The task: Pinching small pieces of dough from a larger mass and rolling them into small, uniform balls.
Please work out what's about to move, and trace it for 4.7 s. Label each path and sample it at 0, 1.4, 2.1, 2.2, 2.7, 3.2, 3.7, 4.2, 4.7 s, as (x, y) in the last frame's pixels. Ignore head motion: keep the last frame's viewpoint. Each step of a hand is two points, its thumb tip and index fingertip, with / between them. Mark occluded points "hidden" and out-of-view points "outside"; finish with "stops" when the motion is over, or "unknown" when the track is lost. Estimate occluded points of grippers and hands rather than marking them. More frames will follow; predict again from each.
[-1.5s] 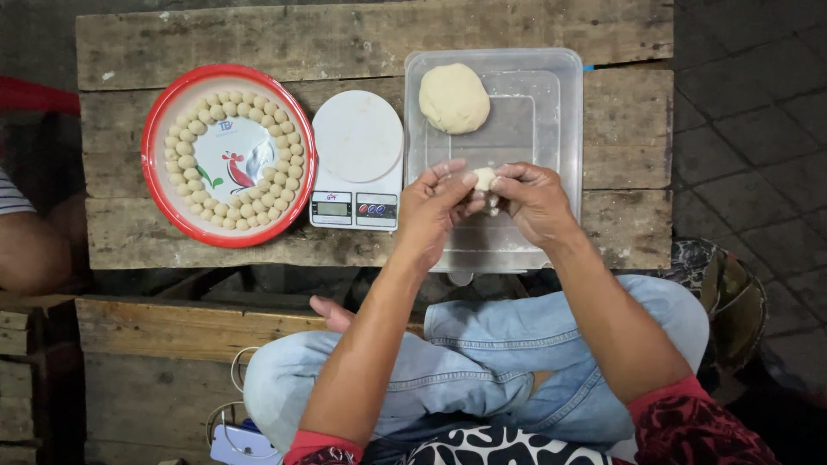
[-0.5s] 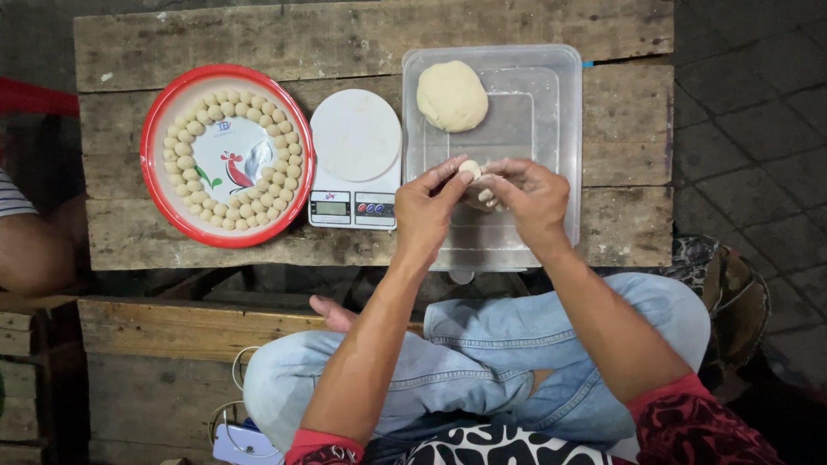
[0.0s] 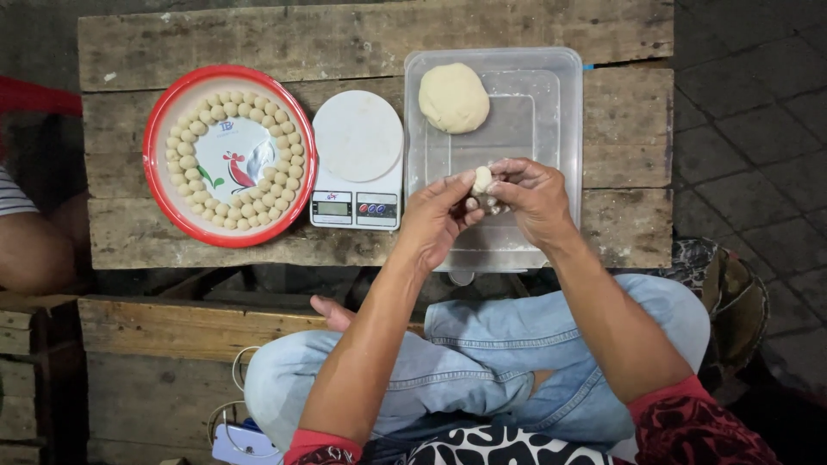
left hand: (472, 176)/(474, 176) (520, 242)/(527, 226) (479, 228)/(509, 221) (506, 286)/(517, 257) (460, 324)/(478, 252) (547, 270)/(535, 255) (525, 286)/(517, 289) (501, 243)/(524, 237) (472, 249)/(511, 225)
right hand: (490, 185)/(495, 165) (498, 234)/(507, 162) (452, 306)/(475, 246) (459, 320)/(479, 247) (452, 324)/(468, 246) (491, 315)/(516, 226) (491, 306)/(513, 214) (487, 305)/(505, 228) (465, 303)/(490, 233)

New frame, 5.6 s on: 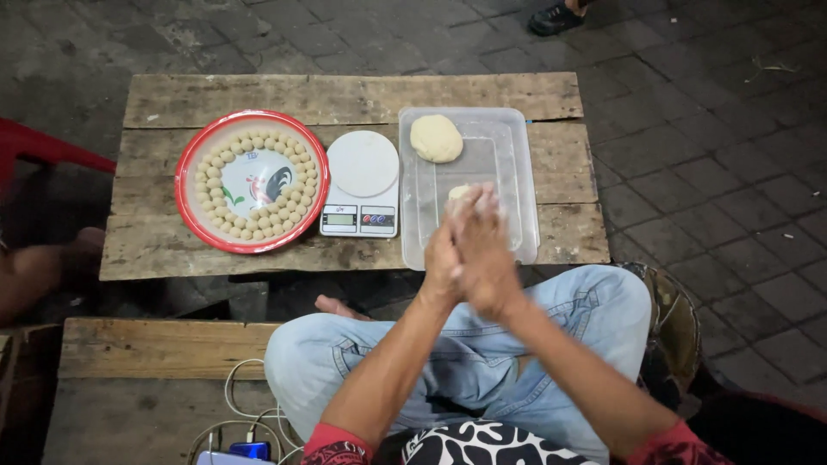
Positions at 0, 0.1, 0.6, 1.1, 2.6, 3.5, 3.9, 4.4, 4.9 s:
left hand: (458, 202)/(481, 194) (443, 228)/(465, 195) (477, 248)/(484, 224) (464, 247)/(470, 240) (207, 210)/(210, 198) (218, 228)/(220, 213) (232, 217)/(231, 205) (440, 233)/(446, 202) (459, 235)/(467, 216)
right hand: (455, 264)/(461, 210) (439, 283)/(446, 220) (438, 282)/(441, 212) (435, 273)/(427, 210) (490, 206)/(488, 192) (491, 205)/(488, 194) (481, 211)/(487, 207) (461, 235)/(472, 211) (467, 232)/(471, 223)

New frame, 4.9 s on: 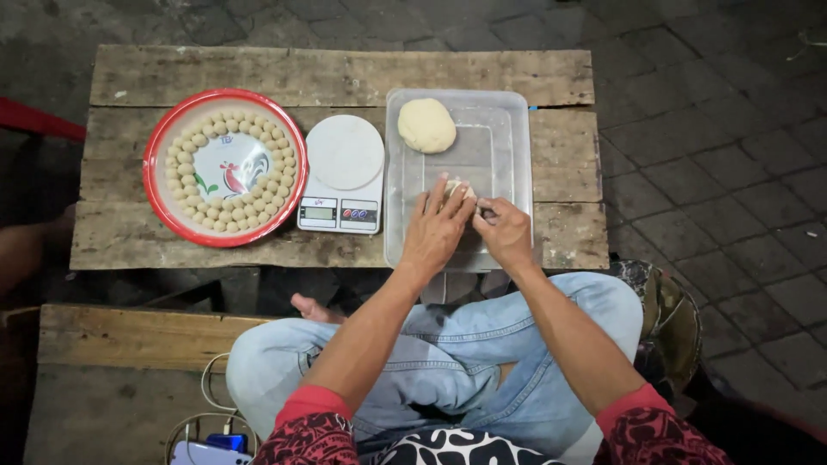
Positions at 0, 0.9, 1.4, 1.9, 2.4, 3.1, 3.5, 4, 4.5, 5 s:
small dough piece: hidden hidden hidden (480, 213) (479, 220) (479, 231) (497, 206) (473, 198) (372, 164) (374, 161)
left hand: (464, 219)/(474, 199) (458, 223)/(472, 200) (461, 215)/(471, 203) (463, 211)/(471, 202) (462, 216)/(472, 206) (459, 214)/(470, 205) (462, 229)/(458, 179) (474, 206)/(470, 193) (370, 168)/(365, 160) (330, 143)/(323, 133)
right hand: (473, 216)/(478, 206) (473, 214)/(477, 209) (470, 219)/(477, 212) (475, 225)/(480, 206) (468, 224)/(476, 215) (484, 227)/(480, 221) (514, 207)/(500, 203) (494, 220)/(482, 199) (513, 200)/(501, 210) (505, 201)/(504, 202)

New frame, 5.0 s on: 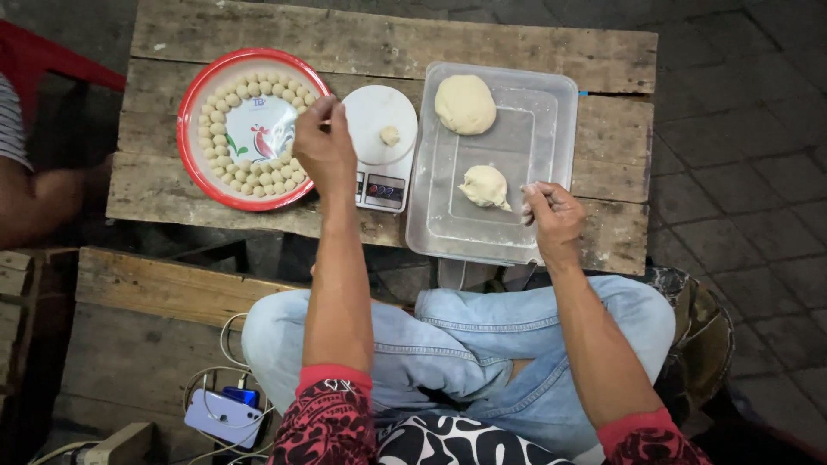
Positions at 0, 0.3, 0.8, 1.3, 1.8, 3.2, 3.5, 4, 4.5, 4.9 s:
small dough piece: (389, 134) (389, 134) (430, 132) (481, 160) (489, 149) (484, 169) (482, 173) (476, 154) (477, 154) (479, 162)
left hand: (342, 111)/(336, 100) (352, 108)/(342, 108) (429, 144)/(423, 139) (481, 166)/(476, 153) (480, 152)/(482, 156) (477, 160)/(479, 162) (474, 162)/(475, 173) (481, 160)/(475, 165) (476, 160)/(470, 151) (472, 159)/(470, 156)
right hand: (528, 187)/(528, 188) (525, 189)/(529, 194) (475, 175)/(486, 152) (487, 167)/(490, 158) (489, 164)/(498, 142) (490, 178)/(494, 164) (482, 184)/(487, 165) (479, 163)/(486, 156) (484, 168)/(487, 159) (485, 175)/(491, 160)

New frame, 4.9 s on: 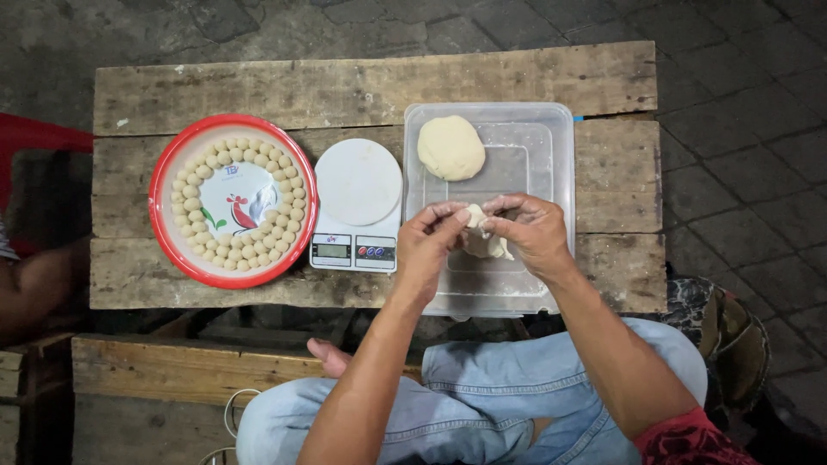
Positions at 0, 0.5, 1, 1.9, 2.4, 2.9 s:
left hand: (467, 214)/(465, 208) (464, 211)/(468, 220) (477, 213)/(471, 211) (464, 214)/(466, 223) (474, 218)/(471, 225) (466, 220)/(463, 204)

